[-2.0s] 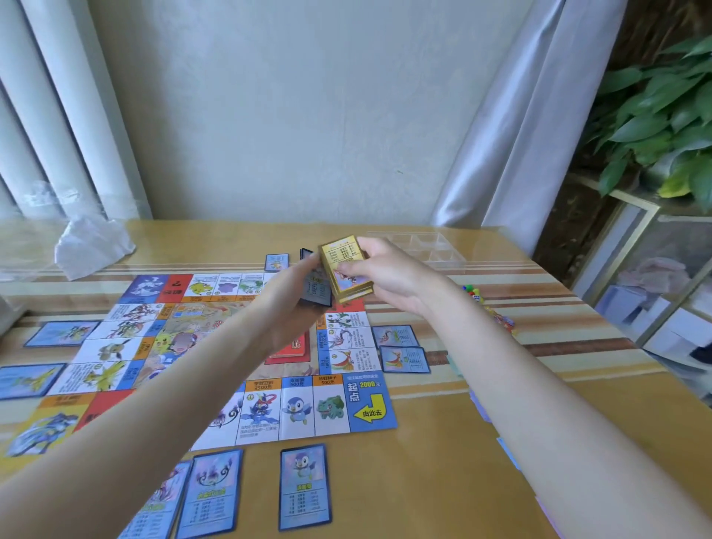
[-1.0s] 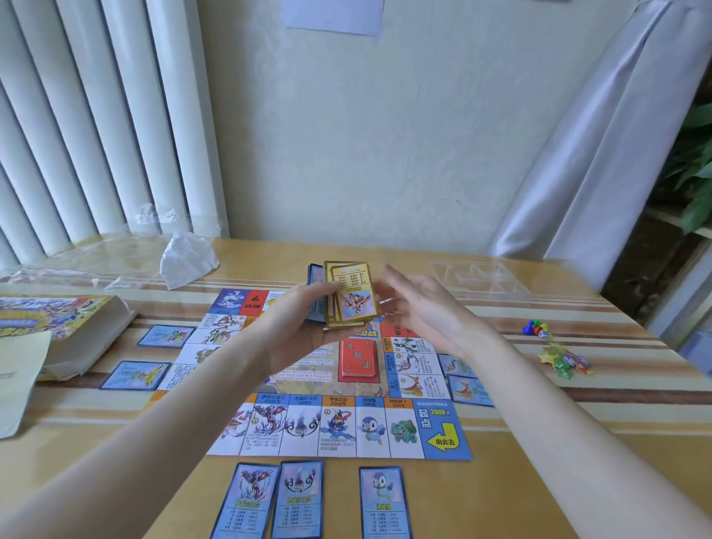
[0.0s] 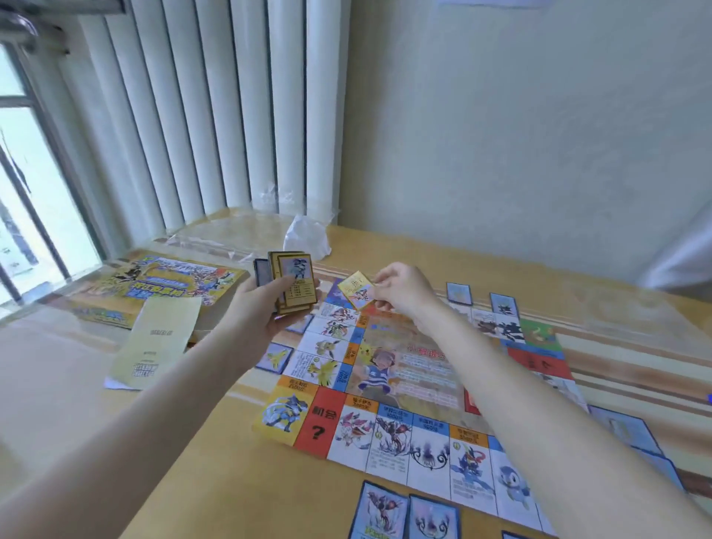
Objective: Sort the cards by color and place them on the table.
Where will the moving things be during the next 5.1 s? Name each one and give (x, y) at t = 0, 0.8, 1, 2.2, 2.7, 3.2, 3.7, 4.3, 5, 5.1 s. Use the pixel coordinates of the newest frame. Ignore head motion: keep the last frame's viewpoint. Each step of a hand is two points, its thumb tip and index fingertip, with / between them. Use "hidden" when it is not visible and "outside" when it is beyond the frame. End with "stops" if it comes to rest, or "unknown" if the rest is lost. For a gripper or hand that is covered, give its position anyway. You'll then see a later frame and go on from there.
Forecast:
stack of gold and blue cards: (289, 281) (274, 292) (284, 289) (320, 358) (269, 347) (201, 337) (226, 350) (283, 357) (363, 327) (363, 318)
gold card with red winged creature: (357, 289) hidden hidden (295, 303) stops
gold card with blue Lucario: (297, 280) (281, 288) (293, 284) (416, 446) (346, 436) (235, 400) stops
gold card with orange Eevee: hidden hidden hidden (330, 358) (277, 346) (207, 336) (233, 349) (328, 359) (536, 326) (536, 319)
gold card with pink Sylveon: hidden hidden hidden hidden hidden hidden hidden (296, 358) (374, 327) (374, 319)
left hand: (293, 278)/(295, 273) (280, 286)/(281, 291) (292, 284)/(294, 285) (330, 348)/(339, 349) (277, 340)/(288, 336) (208, 327)/(219, 326) (233, 342)/(240, 338) (292, 351)/(302, 346) (369, 322)/(363, 320) (369, 312)/(360, 311)
right hand: (370, 295)/(373, 287) (311, 271)/(313, 273) (305, 255)/(308, 271) (427, 414)/(426, 409) (362, 403)/(362, 403) (261, 378)/(265, 373) (266, 338)/(274, 346) (338, 346)/(345, 347) (536, 335)/(525, 328) (534, 331)/(532, 305)

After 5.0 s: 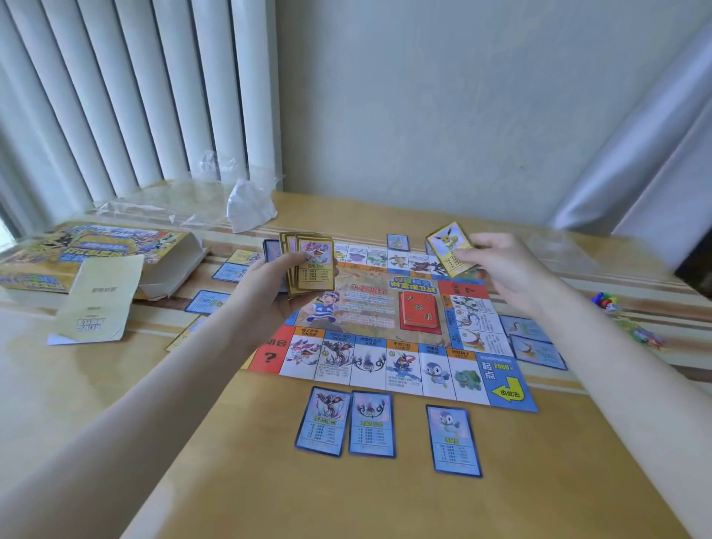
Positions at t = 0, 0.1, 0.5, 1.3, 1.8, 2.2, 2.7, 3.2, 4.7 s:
stack of gold and blue cards: (305, 263) (304, 255) (274, 234) (176, 270) (173, 276) (179, 275) (188, 264) (187, 265) (271, 256)
gold card with orange Eevee: (452, 249) (453, 245) (415, 228) (233, 253) (222, 278) stops
gold card with pink Sylveon: (315, 262) (314, 255) (284, 233) (184, 266) (179, 271) (186, 270) (193, 259) (193, 260) (279, 255)
left hand: (309, 255)/(306, 260) (308, 247)/(302, 251) (278, 227)/(277, 230) (179, 261)/(180, 261) (174, 267)/(174, 268) (181, 268)/(178, 270) (188, 256)/(189, 259) (189, 258)/(190, 260) (274, 247)/(281, 247)
right hand: (452, 257)/(443, 252) (451, 253)/(450, 235) (418, 236)/(423, 214) (238, 257)/(227, 250) (217, 284)/(201, 273) (245, 224)/(238, 226) (281, 250)/(252, 258) (279, 255)/(245, 271) (293, 204)/(290, 248)

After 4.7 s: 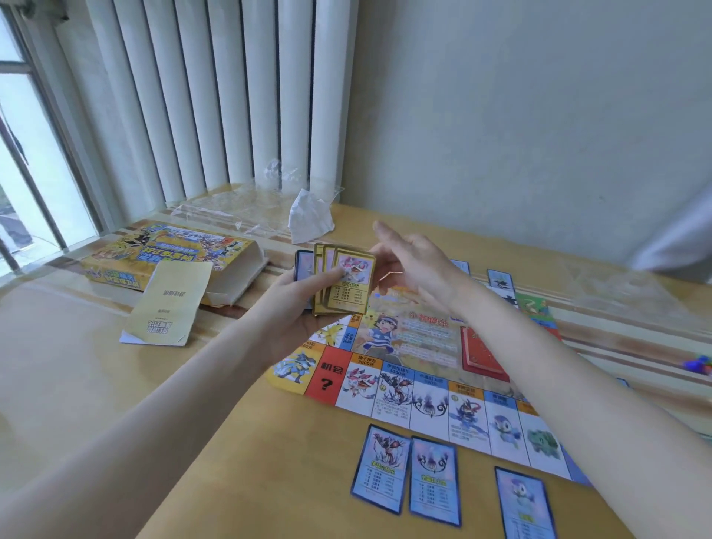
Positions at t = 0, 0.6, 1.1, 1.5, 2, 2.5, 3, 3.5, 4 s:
stack of gold and blue cards: (339, 280) (391, 281) (363, 303) (358, 326) (340, 307) (334, 323) (340, 328) (371, 331) (464, 357)
gold card with pink Sylveon: (350, 281) (449, 280) (439, 359) (418, 367) (378, 396) (342, 446) (343, 455) stops
gold card with green Bulbasaur: hidden (409, 281) (378, 306) (374, 329) (353, 308) (346, 326) (352, 332) (398, 337) (510, 369)
left hand: (345, 272)/(350, 270) (399, 275)/(400, 273) (371, 300)/(366, 300) (367, 323)/(367, 322) (347, 301)/(345, 303) (339, 318)/(341, 318) (348, 324)/(346, 325) (393, 328)/(392, 332) (490, 355)/(481, 356)
right hand: (369, 228)/(360, 273) (451, 268)/(442, 280) (441, 341)/(421, 320) (423, 333)/(397, 321) (393, 371)/(389, 364) (350, 411)/(354, 409) (349, 417)/(357, 413) (401, 343)/(415, 346) (516, 367)/(515, 339)

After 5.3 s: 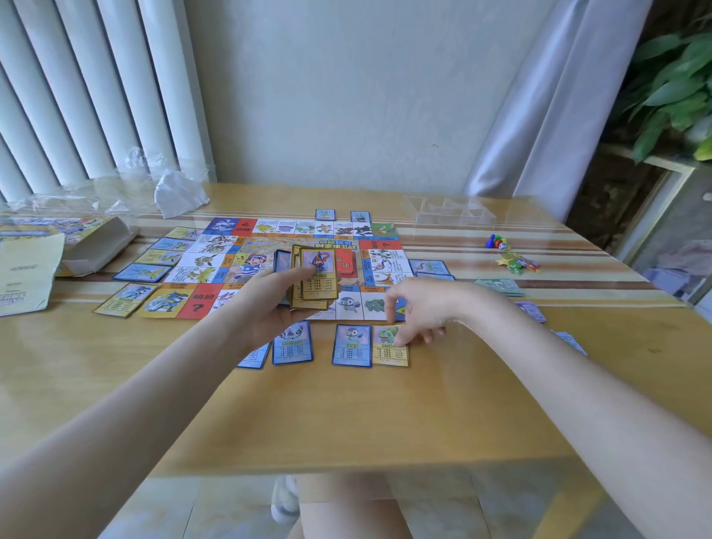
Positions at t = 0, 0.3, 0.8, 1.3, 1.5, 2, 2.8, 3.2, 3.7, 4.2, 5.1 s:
stack of gold and blue cards: (310, 276) (307, 273) (295, 268) (260, 250) (258, 253) (238, 249) (212, 247) (218, 245) (224, 247) (219, 242) (225, 275)
gold card with pink Sylveon: (212, 342) (212, 342) (212, 342) (212, 342) (212, 342) (212, 342) (198, 344) (192, 342) (199, 339) (195, 347) (195, 347)
gold card with red and blue Greninja: (319, 273) (316, 272) (303, 265) (269, 248) (266, 249) (247, 246) (219, 243) (226, 242) (232, 243) (228, 238) (233, 271)
blue card with chandelier creature: (293, 343) (293, 343) (293, 343) (285, 341) (273, 340) (240, 334) (240, 334) (240, 334) (240, 334) (247, 340) (256, 346)
blue card with dark red creature: (255, 355) (255, 355) (255, 355) (255, 355) (247, 346) (240, 347) hidden hidden hidden (227, 343) (227, 343)
left hand: (318, 271)/(319, 273) (316, 268)/(315, 271) (302, 261)/(303, 265) (267, 245)/(272, 249) (263, 246)/(270, 250) (243, 242)/(250, 247) (213, 239)/(221, 243) (222, 240)/(230, 245) (228, 240)/(237, 247) (223, 235)/(233, 241) (230, 266)/(219, 272)
right hand: (392, 344)/(390, 323) (363, 321)/(366, 310) (345, 327)/(345, 314) (274, 351)/(280, 323) (265, 351)/(276, 321) (231, 361)/(239, 328) (196, 352)/(202, 341) (178, 351)/(200, 317) (189, 346)/(212, 306) (193, 319)/(214, 297) (241, 332)/(254, 332)

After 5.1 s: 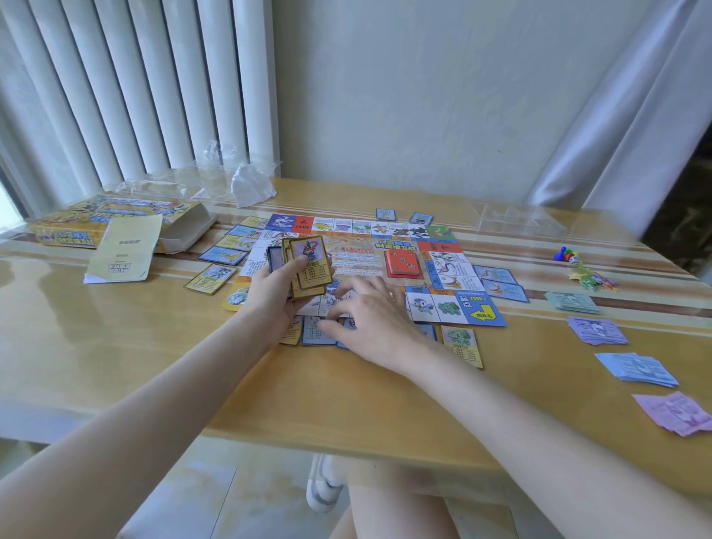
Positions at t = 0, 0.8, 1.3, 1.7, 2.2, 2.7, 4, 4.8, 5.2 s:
stack of gold and blue cards: (304, 264) (324, 250) (317, 249) (305, 260) (305, 264) (308, 251) (340, 254) (332, 216) (338, 256)
gold card with red and blue Greninja: (311, 261) (331, 246) (325, 244) (312, 257) (312, 260) (316, 246) (348, 251) (403, 225) (394, 277)
gold card with black and green creature: hidden hidden hidden hidden hidden hidden hidden (338, 220) (345, 259)
left hand: (309, 257)/(300, 261) (327, 242)/(320, 246) (322, 241)/(320, 241) (308, 252)/(306, 252) (308, 254)/(301, 258) (311, 242)/(305, 245) (345, 246)/(340, 250) (338, 198)/(349, 206) (347, 238)/(354, 246)
right hand: (317, 320)/(325, 322) (331, 285)/(335, 305) (335, 279)/(344, 309) (329, 323)/(323, 322) (314, 330)/(326, 317) (356, 294)/(375, 298) (386, 249)/(386, 257) (418, 230)/(424, 218) (406, 277)/(398, 256)

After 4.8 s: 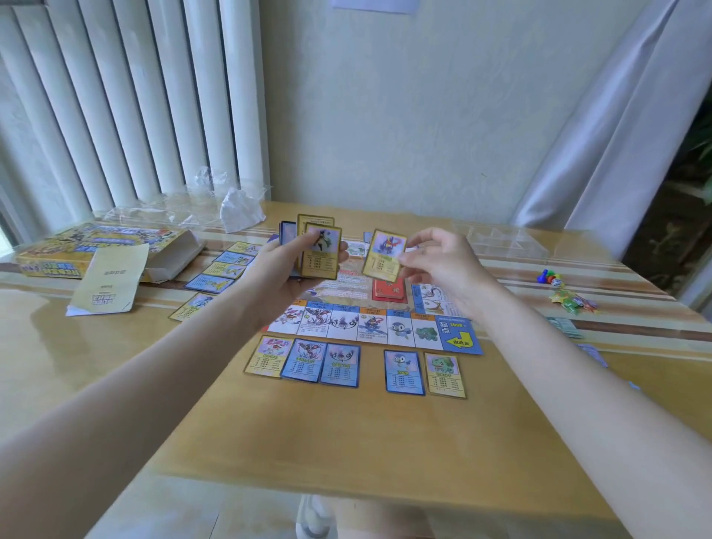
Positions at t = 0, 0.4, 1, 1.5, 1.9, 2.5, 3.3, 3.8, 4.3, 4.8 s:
stack of gold and blue cards: (315, 248) (322, 286) (335, 316) (340, 311) (336, 308) (343, 301) (281, 246) (309, 256) (362, 230) (386, 230)
gold card with red and blue Greninja: (385, 256) (377, 306) (372, 364) stops
gold card with black and green creature: (322, 251) (329, 289) (343, 319) (348, 315) (343, 312) (355, 307) (364, 257) (405, 259) (437, 241) (475, 247)
left hand: (321, 231)/(332, 237) (330, 268)/(338, 275) (341, 300)/(345, 307) (344, 297)/(352, 303) (341, 295)/(349, 301) (355, 284)/(360, 294) (286, 241)/(298, 240) (314, 252)/(312, 255) (367, 226)/(361, 231) (392, 225)/(385, 231)
right hand: (399, 260)/(405, 248) (388, 307)/(381, 285) (378, 349)/(378, 342) (394, 379)/(393, 349) (370, 376)/(366, 338) (365, 291)/(372, 294) (377, 247)/(383, 252) (420, 248)/(416, 243) (448, 227)/(438, 215) (457, 238)/(451, 235)

